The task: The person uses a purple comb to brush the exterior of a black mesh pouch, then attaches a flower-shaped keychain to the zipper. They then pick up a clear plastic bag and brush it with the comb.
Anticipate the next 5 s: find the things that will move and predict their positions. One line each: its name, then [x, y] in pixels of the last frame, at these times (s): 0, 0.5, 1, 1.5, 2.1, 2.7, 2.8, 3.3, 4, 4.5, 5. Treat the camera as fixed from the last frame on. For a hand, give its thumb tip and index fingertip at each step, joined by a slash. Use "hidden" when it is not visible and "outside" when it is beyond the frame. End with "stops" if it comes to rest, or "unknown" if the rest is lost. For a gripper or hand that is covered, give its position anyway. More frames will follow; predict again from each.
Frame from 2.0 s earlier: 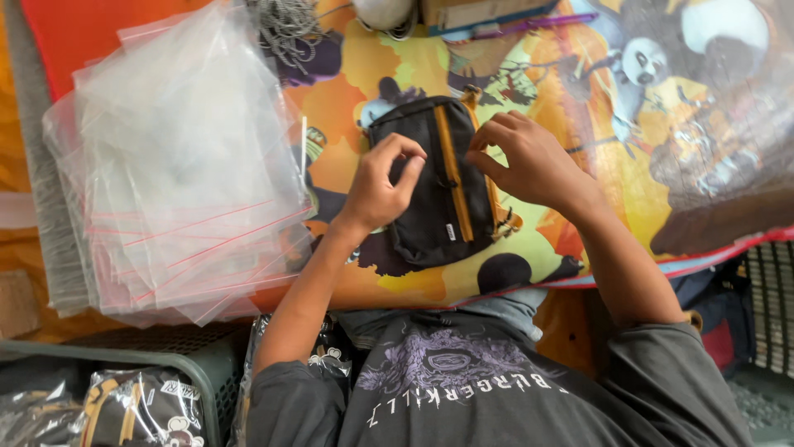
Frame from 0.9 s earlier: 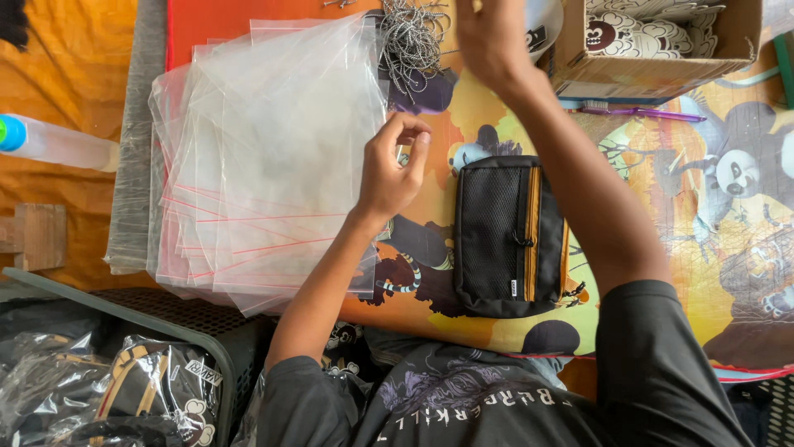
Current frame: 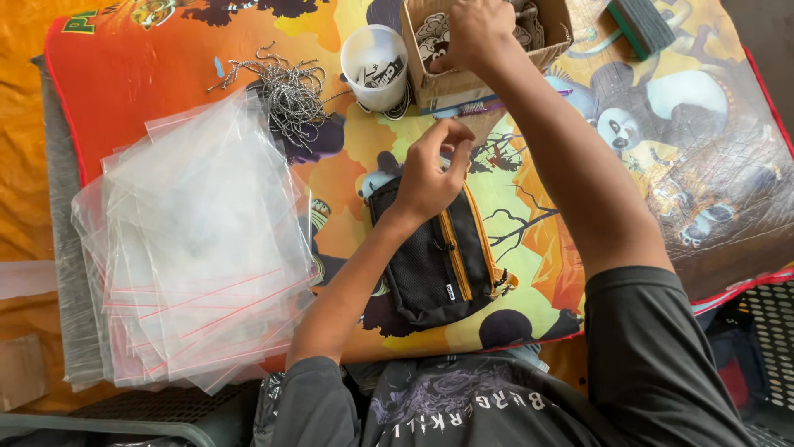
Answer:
flower-shaped keychain tag: [437, 57] [467, 32] [462, 52] [456, 198] [445, 188] [445, 194] [446, 194] [447, 196] [449, 196] [458, 218] [463, 263]
short gray string: hidden hidden hidden [471, 160] [459, 177] [460, 185] [459, 185] [460, 186] [463, 182] [478, 198] [478, 241]
left hand: [468, 142]/[472, 142] [459, 171]/[465, 172] [456, 176]/[448, 153] [462, 196]/[458, 176] [450, 186]/[449, 167] [450, 191]/[453, 169] [451, 191]/[453, 171] [452, 193]/[455, 173] [453, 188]/[456, 169] [456, 200]/[466, 189] [458, 242]/[467, 233]
right hand: [429, 67]/[464, 33] [483, 24]/[496, 33] [493, 60]/[501, 67] [497, 166]/[473, 161] [463, 178]/[460, 175] [466, 184]/[461, 185] [465, 186]/[461, 188] [463, 189]/[462, 191] [469, 182]/[464, 173] [489, 197]/[482, 187] [493, 247]/[490, 238]

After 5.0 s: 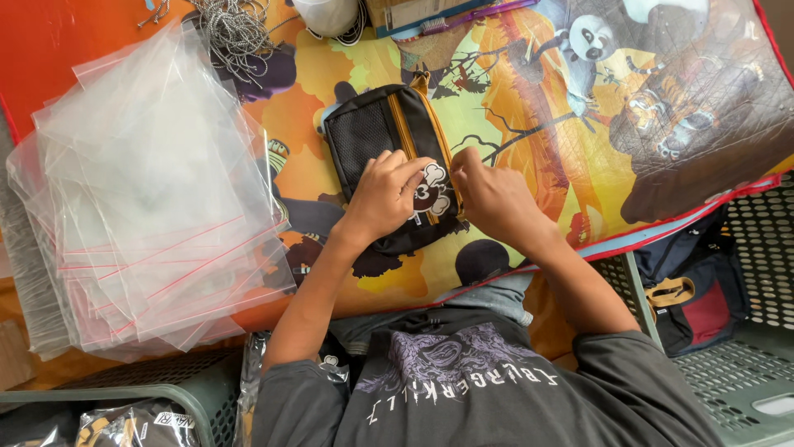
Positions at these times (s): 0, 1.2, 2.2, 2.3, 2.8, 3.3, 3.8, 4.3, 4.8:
short gray string: [444, 171] [447, 183] [463, 191] hidden hidden hidden hidden hidden hidden
left hand: [422, 172]/[432, 163] [453, 190]/[447, 194] [461, 197]/[458, 191] [463, 196]/[459, 188] [457, 189]/[457, 187] [457, 194]/[460, 193] [454, 196]/[457, 196] [459, 201]/[460, 198] [460, 199]/[458, 199]
right hand: [460, 177]/[457, 167] [457, 187]/[457, 181] [465, 186]/[473, 188] [462, 186]/[469, 189] [470, 205]/[476, 198] [472, 189]/[476, 196] [471, 190]/[478, 196] [466, 190]/[473, 194] [469, 194]/[480, 195]

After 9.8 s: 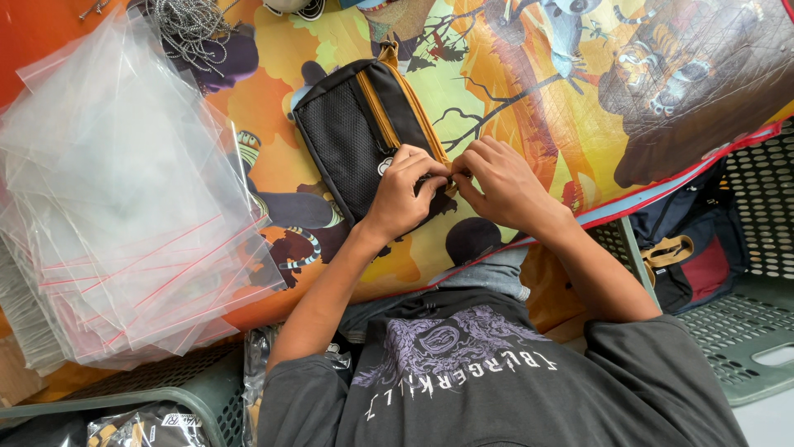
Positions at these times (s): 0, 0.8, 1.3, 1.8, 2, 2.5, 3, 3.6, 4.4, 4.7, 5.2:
left hand: [447, 176]/[449, 176] [445, 175]/[448, 176] [446, 174]/[446, 175] [447, 179]/[450, 176] [447, 180]/[449, 176] [448, 177]/[446, 176] [444, 179]/[447, 176] [428, 176]/[448, 168] [437, 169]/[438, 160] [438, 171]/[431, 157] [439, 172]/[428, 156]
right hand: [455, 177]/[463, 174] [455, 176]/[463, 175] [455, 175]/[463, 174] [457, 174]/[463, 173] [455, 172]/[460, 169] [455, 180]/[461, 177] [459, 176]/[462, 178] [467, 170]/[464, 170] [447, 165]/[445, 156] [443, 165]/[442, 160] [441, 173]/[437, 168]

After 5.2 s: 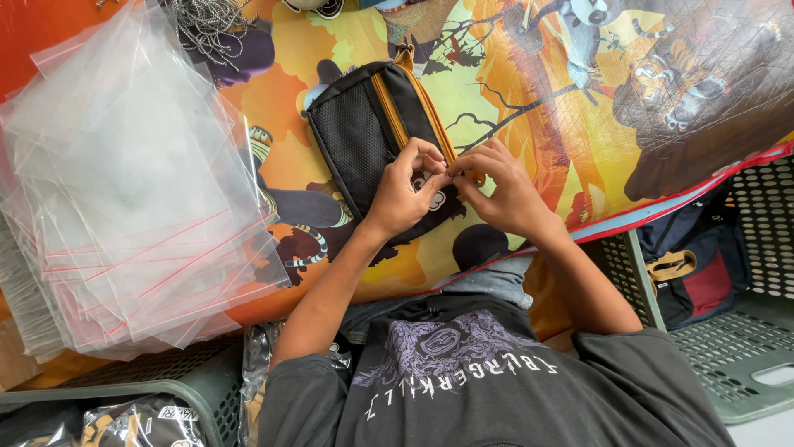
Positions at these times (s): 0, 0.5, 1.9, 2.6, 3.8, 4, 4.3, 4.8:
left hand: [450, 178]/[440, 161] [450, 181]/[454, 182] [447, 176]/[455, 173] [438, 172]/[433, 184] [443, 178]/[443, 177] stops

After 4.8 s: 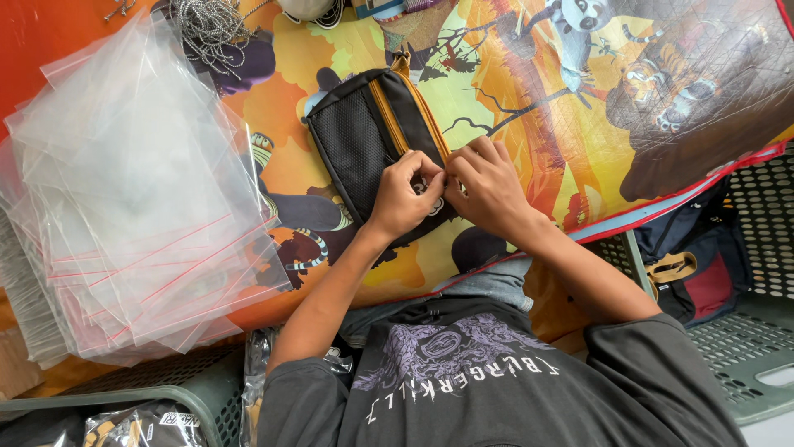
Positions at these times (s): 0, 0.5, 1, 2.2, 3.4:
black mesh pouch with orange zippers: [378, 151] [378, 151] [378, 151] [378, 151] [521, 107]
flower-shaped keychain tag: [426, 194] [424, 192] [427, 195] [425, 196] [470, 83]
short gray string: hidden hidden hidden [446, 182] [453, 101]
left hand: [443, 175]/[439, 179] [441, 173]/[440, 178] [440, 171]/[438, 179] [437, 176]/[434, 183] [433, 102]/[435, 85]
right hand: [453, 173]/[454, 177] [453, 172]/[449, 172] [452, 170]/[452, 174] [458, 176]/[459, 178] [574, 147]/[588, 170]

